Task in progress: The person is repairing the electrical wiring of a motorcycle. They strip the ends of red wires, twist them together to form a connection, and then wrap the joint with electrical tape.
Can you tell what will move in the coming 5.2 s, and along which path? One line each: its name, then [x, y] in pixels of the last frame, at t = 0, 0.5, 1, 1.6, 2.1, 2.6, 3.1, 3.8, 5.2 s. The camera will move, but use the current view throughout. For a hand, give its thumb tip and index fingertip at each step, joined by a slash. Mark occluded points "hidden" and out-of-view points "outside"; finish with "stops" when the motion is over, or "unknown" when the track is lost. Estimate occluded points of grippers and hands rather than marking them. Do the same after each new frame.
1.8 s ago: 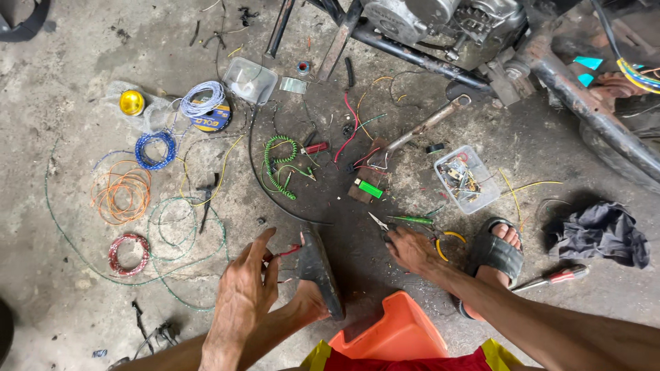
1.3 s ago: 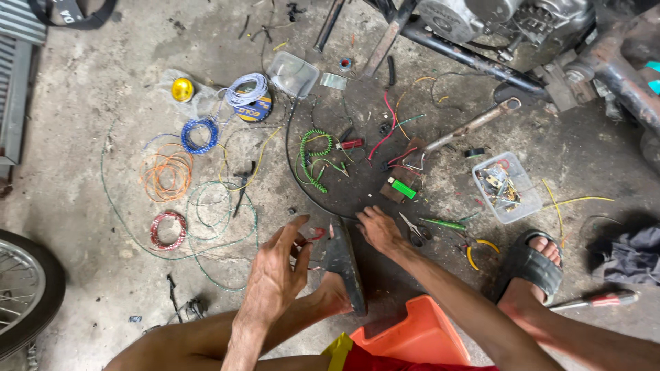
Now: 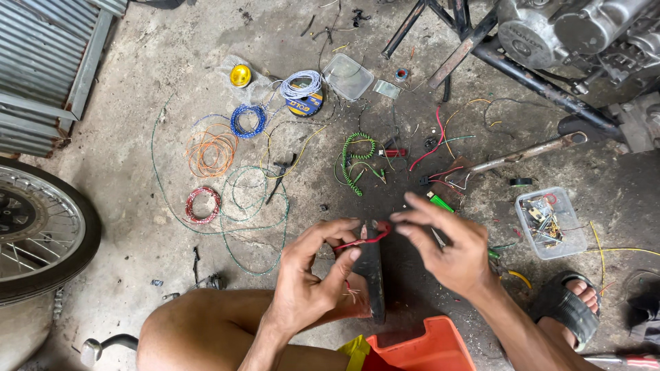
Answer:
red wire with black fuse holder and ring terminal: [356, 243] [342, 243] [341, 223] [357, 226] [381, 243] [405, 228] [392, 237] [406, 247] [447, 247]
long black cable sleeve: [406, 175] [398, 183] [388, 185] [368, 186] [378, 190] [369, 195] [425, 218] [529, 260] hidden
left hand: [361, 252]/[358, 223] [343, 250]/[339, 218] [335, 241]/[333, 214] [334, 238]/[336, 231] [362, 247]/[365, 242] [386, 260]/[375, 212] [372, 238]/[376, 226] [395, 238]/[382, 260] [436, 240]/[435, 253]
right hand: [401, 228]/[409, 196] [366, 256]/[368, 250] [378, 257]/[366, 228] [425, 220]/[418, 206] [386, 247]/[380, 249] [412, 232]/[403, 238] [405, 245]/[399, 239] [410, 255]/[413, 249] [462, 260]/[465, 250]

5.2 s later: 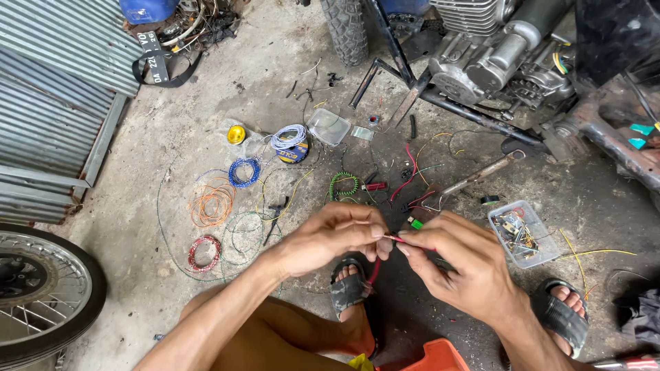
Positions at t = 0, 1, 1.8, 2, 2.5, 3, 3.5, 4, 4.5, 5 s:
red wire with black fuse holder and ring terminal: [390, 238] [405, 234] [404, 234] [405, 235] [400, 227] [394, 233] [396, 233] [396, 235] [391, 200] [410, 197]
left hand: [381, 234]/[384, 246] [394, 236]/[392, 242] [394, 241]/[393, 243] [399, 244]/[392, 242] [384, 228]/[395, 228] [385, 232]/[382, 239] [390, 238]/[386, 234] [390, 242]/[381, 242] [383, 218]/[384, 197] [395, 200]/[396, 197]
right hand: [401, 246]/[402, 238] [413, 237]/[411, 234] [414, 235]/[411, 236] [417, 232]/[419, 248] [415, 224]/[415, 246] [403, 237]/[404, 231] [410, 229]/[406, 252] [406, 232]/[409, 242] [404, 192]/[405, 221] [418, 194]/[422, 204]

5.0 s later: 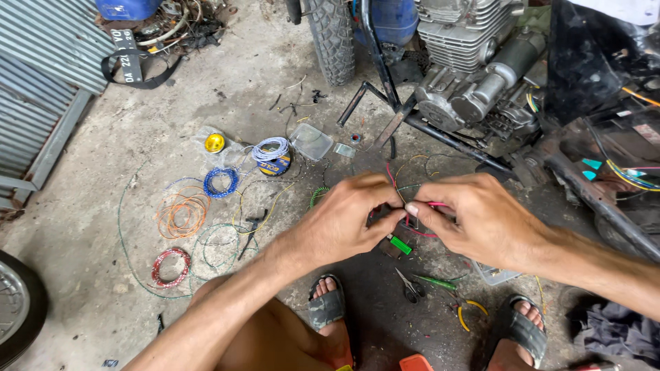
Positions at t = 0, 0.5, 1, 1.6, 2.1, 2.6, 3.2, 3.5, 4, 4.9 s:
red wire with black fuse holder and ring terminal: [412, 209] [438, 200] [434, 208] [448, 198] [459, 198] [453, 203] [456, 215] [451, 223] [453, 220] [465, 209]
long black cable sleeve: hidden [496, 270] hidden hidden [483, 316] [457, 155] hidden hidden hidden [467, 245]
left hand: [399, 212]/[400, 209] [423, 195]/[420, 205] [420, 206]/[409, 215] [435, 206]/[430, 214] [440, 207]/[434, 202] [436, 208]/[435, 209] [437, 220]/[442, 220] [435, 218]/[441, 222] [443, 221]/[436, 223] [449, 215]/[453, 211]
right hand: [418, 207]/[422, 217] [432, 206]/[426, 203] [432, 219]/[435, 224] [449, 206]/[449, 213] [450, 202]/[453, 226] [455, 212]/[450, 208] [459, 227]/[454, 217] [481, 217]/[461, 213] [470, 224]/[460, 211] [468, 217]/[464, 230]

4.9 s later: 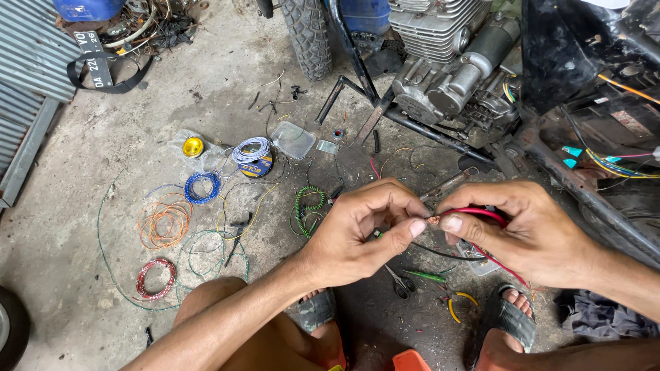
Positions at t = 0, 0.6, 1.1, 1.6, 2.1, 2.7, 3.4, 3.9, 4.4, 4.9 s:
red wire with black fuse holder and ring terminal: [439, 217] [441, 219] [433, 235] [441, 234] [445, 222] [449, 221] [449, 218] [441, 216] [438, 207] [430, 222]
long black cable sleeve: [443, 255] [440, 329] [445, 317] [451, 306] [456, 295] [457, 297] [474, 311] hidden hidden hidden
left hand: [421, 226]/[426, 221] [422, 229]/[427, 224] [422, 238]/[412, 238] [423, 243]/[405, 250] [420, 243]/[428, 218] [427, 232]/[424, 224] [428, 220]/[418, 218] [407, 215]/[407, 222] [410, 221]/[409, 185] [406, 199]/[406, 195]
right hand: [443, 224]/[441, 237] [440, 225]/[447, 246] [469, 230]/[440, 224] [442, 241]/[446, 256] [443, 219]/[464, 252] [439, 224]/[467, 265] [438, 220]/[459, 264] [437, 220]/[447, 235] [432, 206]/[454, 250] [427, 215]/[429, 248]

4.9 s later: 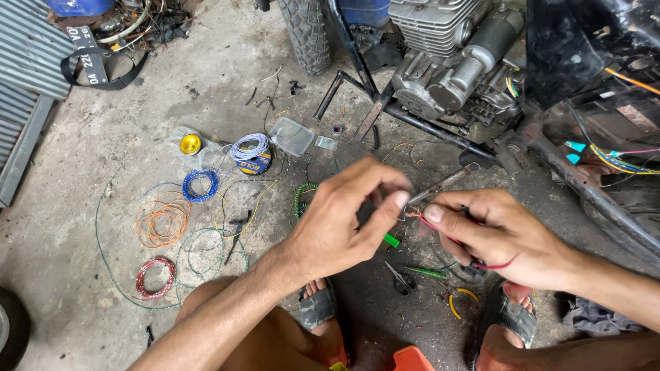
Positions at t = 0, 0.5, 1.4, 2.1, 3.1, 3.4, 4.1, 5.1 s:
red wire with black fuse holder and ring terminal: [429, 221] [442, 220] [443, 220] [434, 217] [432, 217] [431, 214] [434, 210] [438, 214]
long black cable sleeve: hidden [459, 358] hidden [452, 335] hidden hidden [451, 262] hidden
left hand: [404, 198]/[404, 193] [414, 212]/[412, 204] [409, 210]/[414, 205] [418, 216]/[413, 225] [406, 221]/[410, 220] [414, 211]/[409, 219] [413, 209]/[412, 216] [416, 215]/[417, 211]
right hand: [426, 213]/[429, 246] [439, 206]/[441, 243] [434, 203]/[456, 246] [434, 211]/[467, 252] [433, 228]/[453, 245] [436, 217]/[441, 241] [439, 210]/[436, 230] [443, 217]/[446, 234]

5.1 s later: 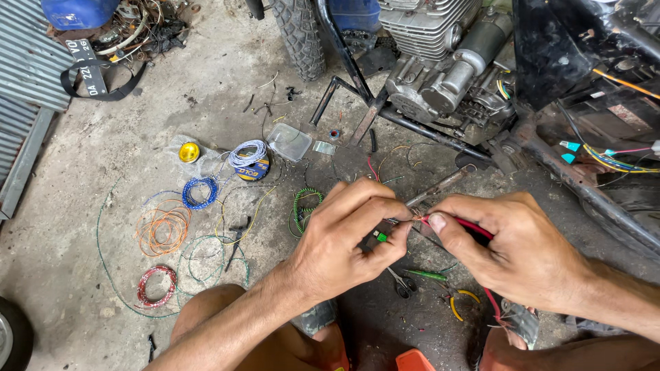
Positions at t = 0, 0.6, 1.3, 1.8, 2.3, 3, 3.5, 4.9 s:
long black cable sleeve: hidden hidden hidden hidden [459, 350] [449, 300] hidden hidden
left hand: [407, 221]/[407, 217] [410, 225]/[410, 215] [411, 229]/[408, 224] [411, 219]/[411, 222] [416, 226]/[418, 214] [423, 228]/[418, 219] [402, 232]/[400, 225] [401, 213]/[399, 226]
right hand: [434, 222]/[439, 239] [435, 225]/[432, 232] [433, 224]/[446, 244] [436, 221]/[463, 248] [434, 212]/[465, 247] [437, 224]/[470, 251] [428, 235]/[453, 253] [424, 227]/[450, 251]

